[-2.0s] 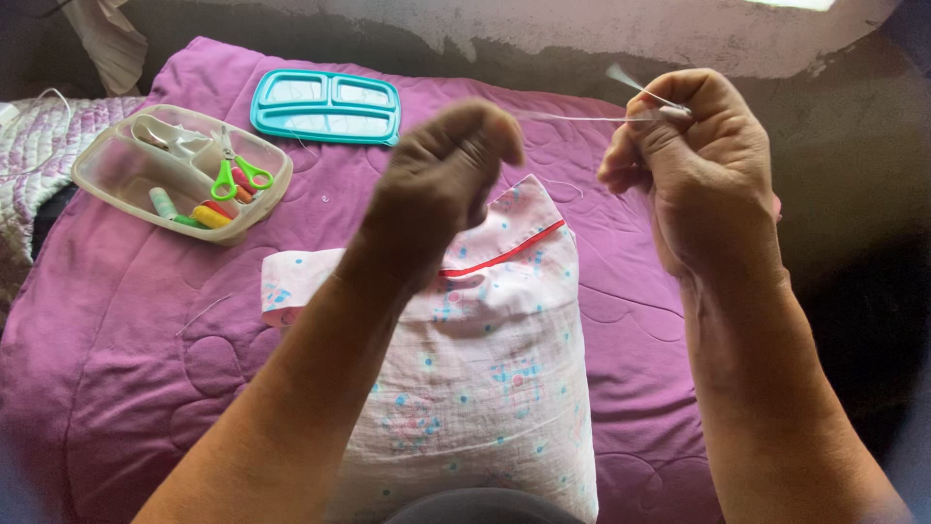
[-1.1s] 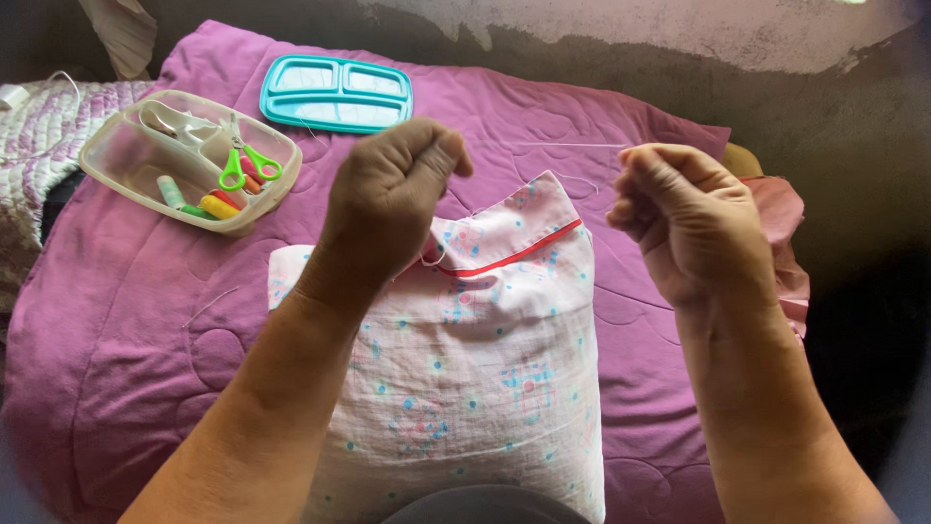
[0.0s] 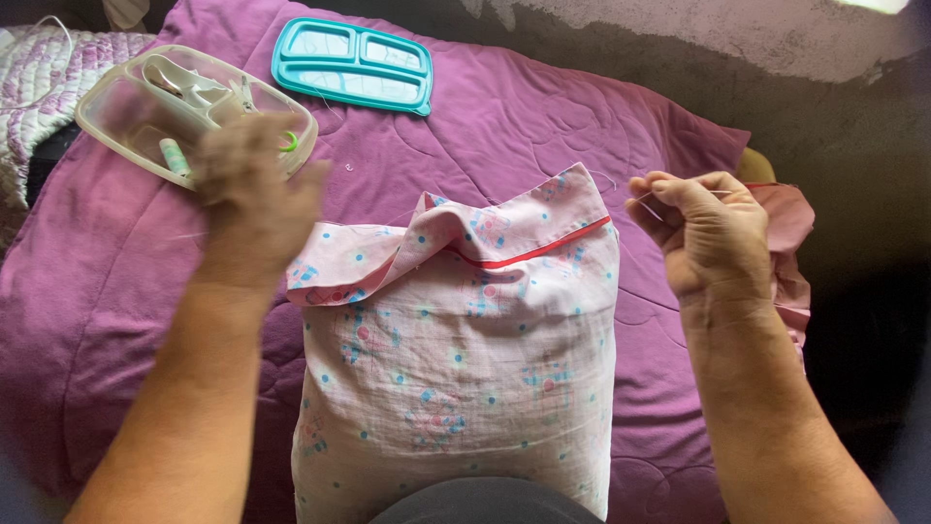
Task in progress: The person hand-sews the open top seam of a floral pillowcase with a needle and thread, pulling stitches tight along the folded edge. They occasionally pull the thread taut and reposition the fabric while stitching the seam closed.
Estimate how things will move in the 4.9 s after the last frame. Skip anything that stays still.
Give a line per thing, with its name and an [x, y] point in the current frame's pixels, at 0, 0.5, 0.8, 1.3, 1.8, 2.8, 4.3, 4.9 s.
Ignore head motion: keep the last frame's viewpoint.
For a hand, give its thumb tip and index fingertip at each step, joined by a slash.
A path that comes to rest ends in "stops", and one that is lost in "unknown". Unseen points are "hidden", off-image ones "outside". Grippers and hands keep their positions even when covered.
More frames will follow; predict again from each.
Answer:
pillow in pink floral pillowcase: [455, 357] [459, 357] [460, 355] [450, 318] [457, 325] [468, 310] [462, 323] [457, 324]
sewing needle with white thread: [649, 198] [544, 176] [559, 147] [610, 23] [644, 104] [599, 139] [583, 187] [577, 188]
left hand: [326, 170]/[302, 129] [501, 223]/[480, 210] [496, 226]/[484, 202] [348, 131]/[377, 112] [233, 140]/[239, 109] [549, 153]/[540, 158] [564, 179]/[555, 182] [559, 183]/[549, 185]
right hand: [664, 180]/[688, 181] [536, 184]/[532, 191] [556, 154]/[557, 159] [613, 37]/[613, 51] [648, 124]/[650, 129] [605, 155]/[601, 147] [599, 202]/[599, 191] [591, 202]/[591, 191]

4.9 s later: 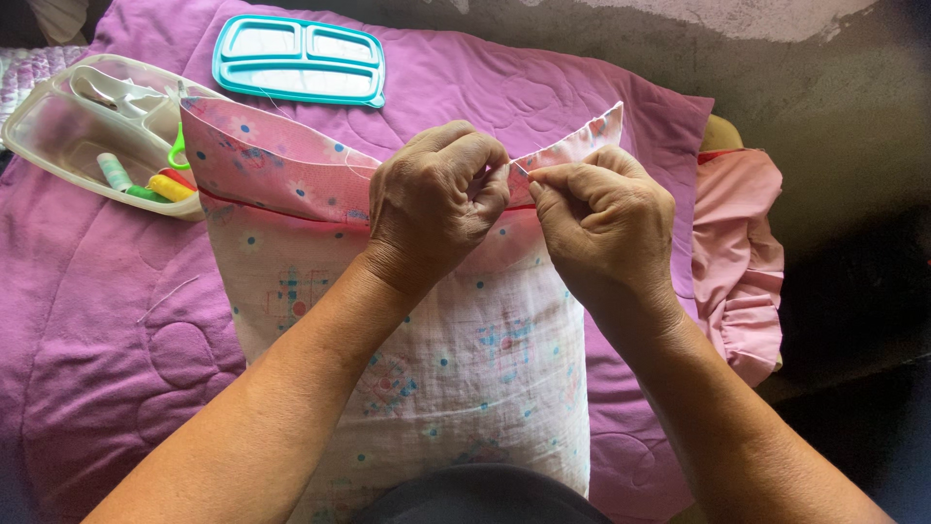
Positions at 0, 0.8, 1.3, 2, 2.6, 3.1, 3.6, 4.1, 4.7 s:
sewing needle with white thread: [522, 170] [516, 172] [515, 175] [511, 169] [538, 124] [522, 91] [579, 111] [677, 59] [583, 93]
left hand: [504, 167]/[493, 170] [502, 170]/[490, 170] [501, 169]/[490, 170] [491, 163]/[486, 163] [497, 165]/[492, 165] [500, 159]/[487, 151] [475, 156]/[476, 157] [470, 136]/[467, 132] [477, 135]/[474, 130]
right hand: [537, 183]/[537, 172] [527, 187]/[524, 174] [527, 189]/[521, 175] [521, 190]/[525, 192] [553, 112]/[550, 127] [537, 79]/[531, 90] [594, 101]/[580, 109] [693, 52]/[684, 76] [583, 105]/[580, 89]

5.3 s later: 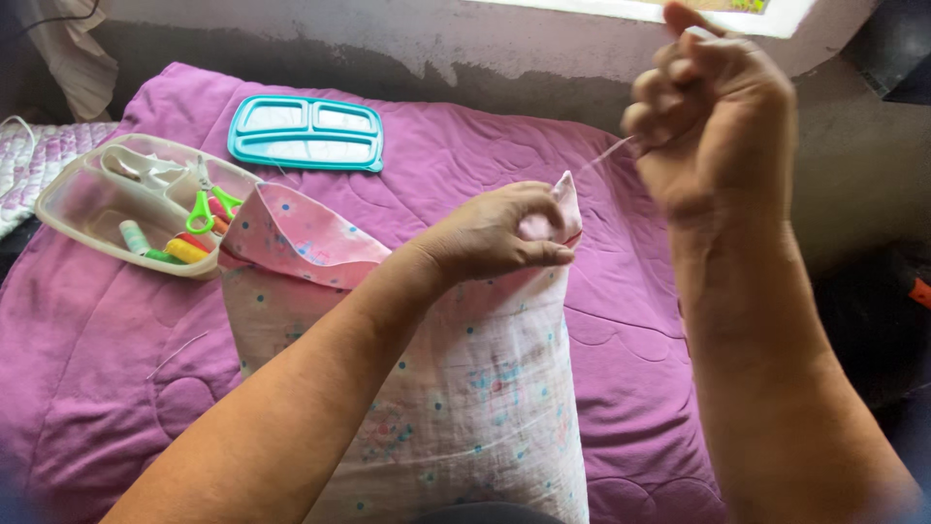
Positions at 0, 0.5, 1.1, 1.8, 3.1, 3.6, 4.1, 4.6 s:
sewing needle with white thread: [698, 32] [821, 93] [855, 90] [661, 95] [568, 193] [485, 217] stops
left hand: [566, 252]/[555, 214] [464, 69]/[460, 79] [441, 81]/[446, 84] [511, 233]/[489, 133] [466, 211]/[457, 207] [460, 218]/[454, 220] stops
right hand: [691, 51]/[677, 21] [778, 92]/[781, 93] [822, 90]/[810, 96] [662, 76]/[639, 103] [588, 224]/[564, 199] [494, 226]/[497, 219] [496, 234]/[500, 227] [491, 229]/[492, 224]

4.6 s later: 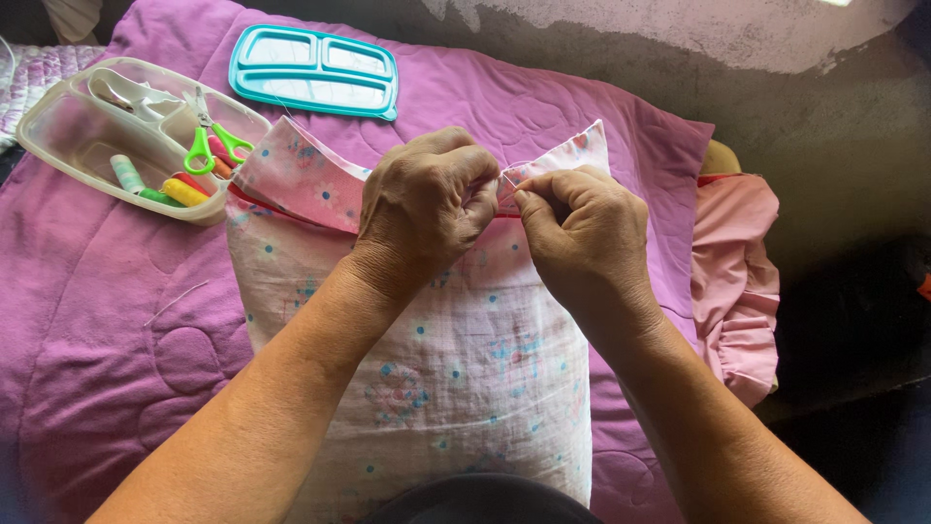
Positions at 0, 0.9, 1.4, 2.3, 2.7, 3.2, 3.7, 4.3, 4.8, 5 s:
sewing needle with white thread: [511, 182] [508, 211] [505, 169] [303, 79] [183, 25] outside [438, 168] [404, 136] [446, 184] [526, 250]
left hand: [494, 181]/[488, 178] [494, 193]/[491, 189] [509, 146]/[513, 162] [321, 68]/[295, 81] [127, 20]/outside outside/[118, 21] [448, 163]/[440, 163] [400, 119]/[410, 135] [436, 149]/[448, 161] [521, 197]/[541, 209]
right hand: [522, 191]/[522, 186] [516, 212]/[518, 223] [524, 176]/[529, 182] [601, 137]/[601, 137] [602, 150]/[604, 150] [602, 137]/[605, 138] [602, 154]/[604, 151] [600, 158]/[602, 159] [576, 164]/[582, 160] [559, 177]/[499, 210]

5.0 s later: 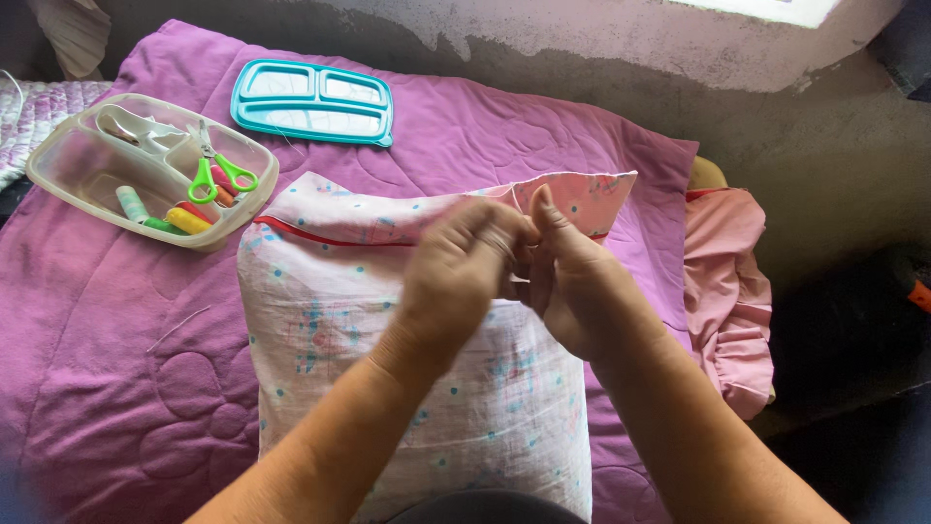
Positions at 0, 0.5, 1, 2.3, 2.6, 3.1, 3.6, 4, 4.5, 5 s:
pillow in pink floral pillowcase: [419, 346] [419, 346] [419, 346] [419, 346] [419, 346] [419, 346] [419, 346] [429, 354] [431, 359] [430, 366]
sewing needle with white thread: [518, 269] [582, 209] [601, 240] [570, 282] [651, 260] [823, 227] [685, 157] [564, 184] [581, 198] [566, 219]
left hand: [511, 219]/[531, 230] [458, 283]/[493, 215] [594, 238]/[637, 199] [565, 289]/[567, 274] [439, 174]/[454, 194] [465, 264]/[483, 280] [423, 171]/[431, 163] [406, 216]/[371, 201] [322, 193]/[311, 181] [330, 218]/[309, 185]
right hand: [547, 199]/[491, 231] [605, 190]/[585, 197] [597, 244]/[576, 253] [583, 279]/[570, 282] [652, 266]/[641, 271] [804, 206]/[795, 220] [687, 173]/[694, 154] [553, 188]/[556, 188] [578, 201]/[584, 203] [563, 222]/[570, 223]

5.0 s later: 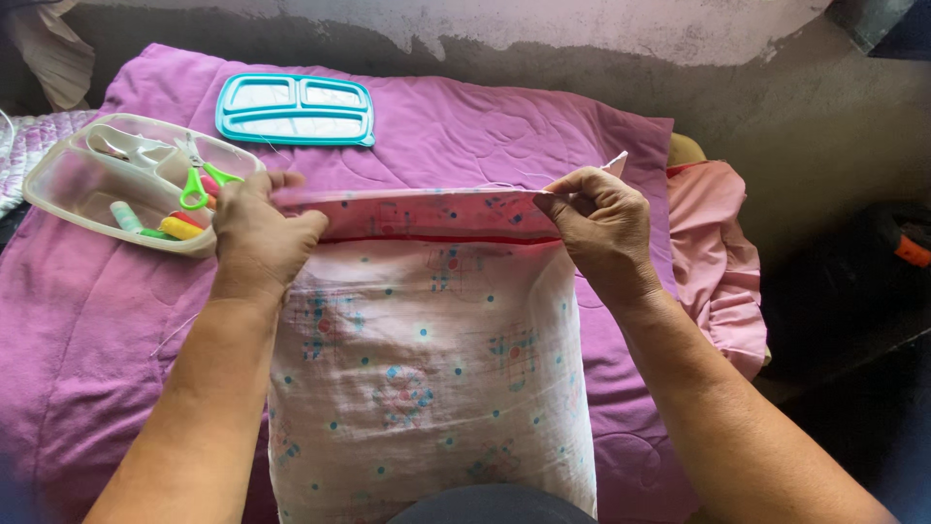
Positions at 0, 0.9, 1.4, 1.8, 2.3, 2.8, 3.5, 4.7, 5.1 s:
pillow in pink floral pillowcase: [428, 349] [426, 332] [425, 332] [419, 336] [420, 330] stops
sewing needle with white thread: [544, 192] [722, 208] [480, 172] [511, 193] [609, 219] [518, 176] [547, 173] [541, 179] [530, 191]
left hand: [318, 213]/[295, 182] [463, 195]/[449, 177] [460, 156]/[457, 153] [500, 247]/[497, 226] [482, 188]/[478, 192] [496, 187]/[482, 189] [496, 186]/[468, 176] [506, 187]/[496, 185] [504, 194]/[501, 187]
right hand: [542, 196]/[549, 195] [721, 201]/[739, 196] [500, 169]/[488, 179] [527, 189]/[516, 199] [608, 223]/[614, 215] [519, 182]/[514, 177] [551, 179]/[546, 183] [552, 187]/[543, 187] [543, 203]/[541, 193]

